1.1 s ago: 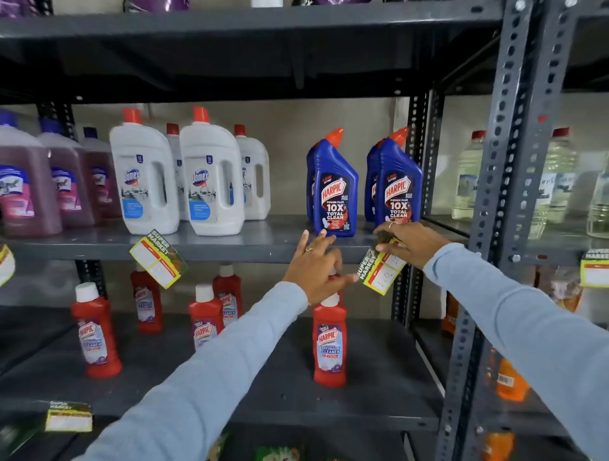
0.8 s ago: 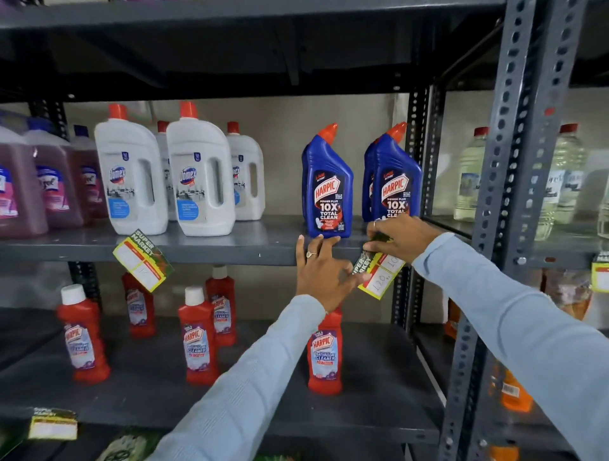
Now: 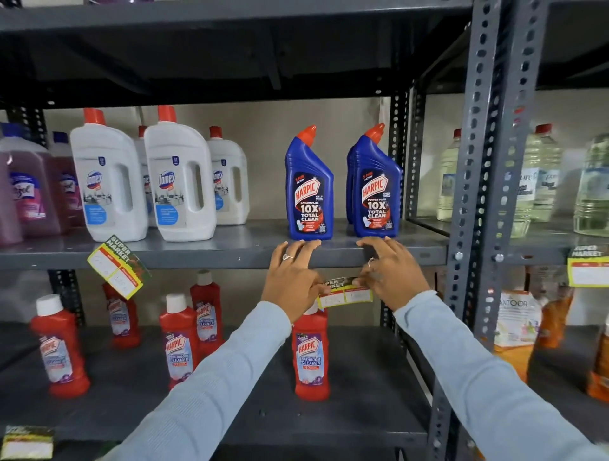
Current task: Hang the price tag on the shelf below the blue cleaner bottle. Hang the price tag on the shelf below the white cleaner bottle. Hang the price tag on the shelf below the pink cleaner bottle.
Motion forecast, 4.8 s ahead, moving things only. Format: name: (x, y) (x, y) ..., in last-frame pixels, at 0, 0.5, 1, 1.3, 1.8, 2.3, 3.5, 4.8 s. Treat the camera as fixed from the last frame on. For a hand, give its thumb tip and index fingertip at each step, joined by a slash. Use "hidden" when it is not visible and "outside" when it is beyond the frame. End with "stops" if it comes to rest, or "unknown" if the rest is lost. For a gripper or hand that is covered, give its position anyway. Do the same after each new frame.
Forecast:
yellow supermarket price tag: (344, 293) (345, 276) (345, 273) (344, 274) (344, 274) (344, 274) (344, 274) hidden
yellow supermarket price tag: (117, 267) (117, 267) (117, 267) (117, 267) (109, 272) (110, 272) (126, 273) (91, 274)
left hand: (327, 283)/(320, 282) (329, 256)/(319, 254) (328, 254)/(302, 257) (287, 258)/(280, 254) (116, 249)/(129, 233) (109, 248)/(102, 258) (119, 253)/(113, 267) outside
right hand: (357, 282)/(359, 273) (357, 257)/(363, 258) (359, 251)/(380, 241) (384, 252)/(386, 223) (130, 284)/(154, 274) (130, 266)/(141, 266) (131, 251)/(156, 261) outside

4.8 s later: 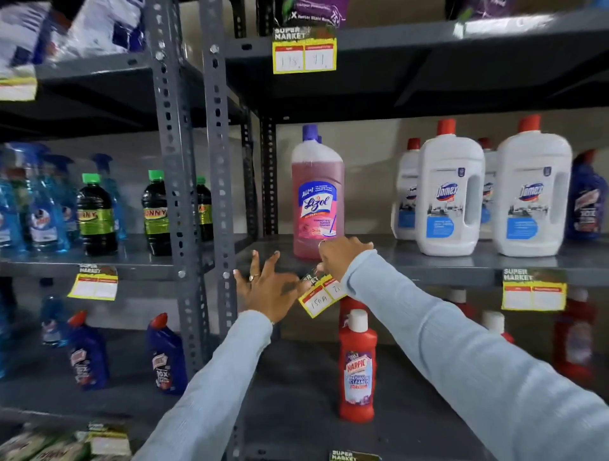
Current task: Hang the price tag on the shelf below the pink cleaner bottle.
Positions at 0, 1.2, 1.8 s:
left hand: (308, 282)/(302, 287) (302, 272)/(289, 280) (303, 271)/(269, 273)
right hand: (320, 268)/(330, 264) (321, 270)/(334, 274) (328, 268)/(342, 263)

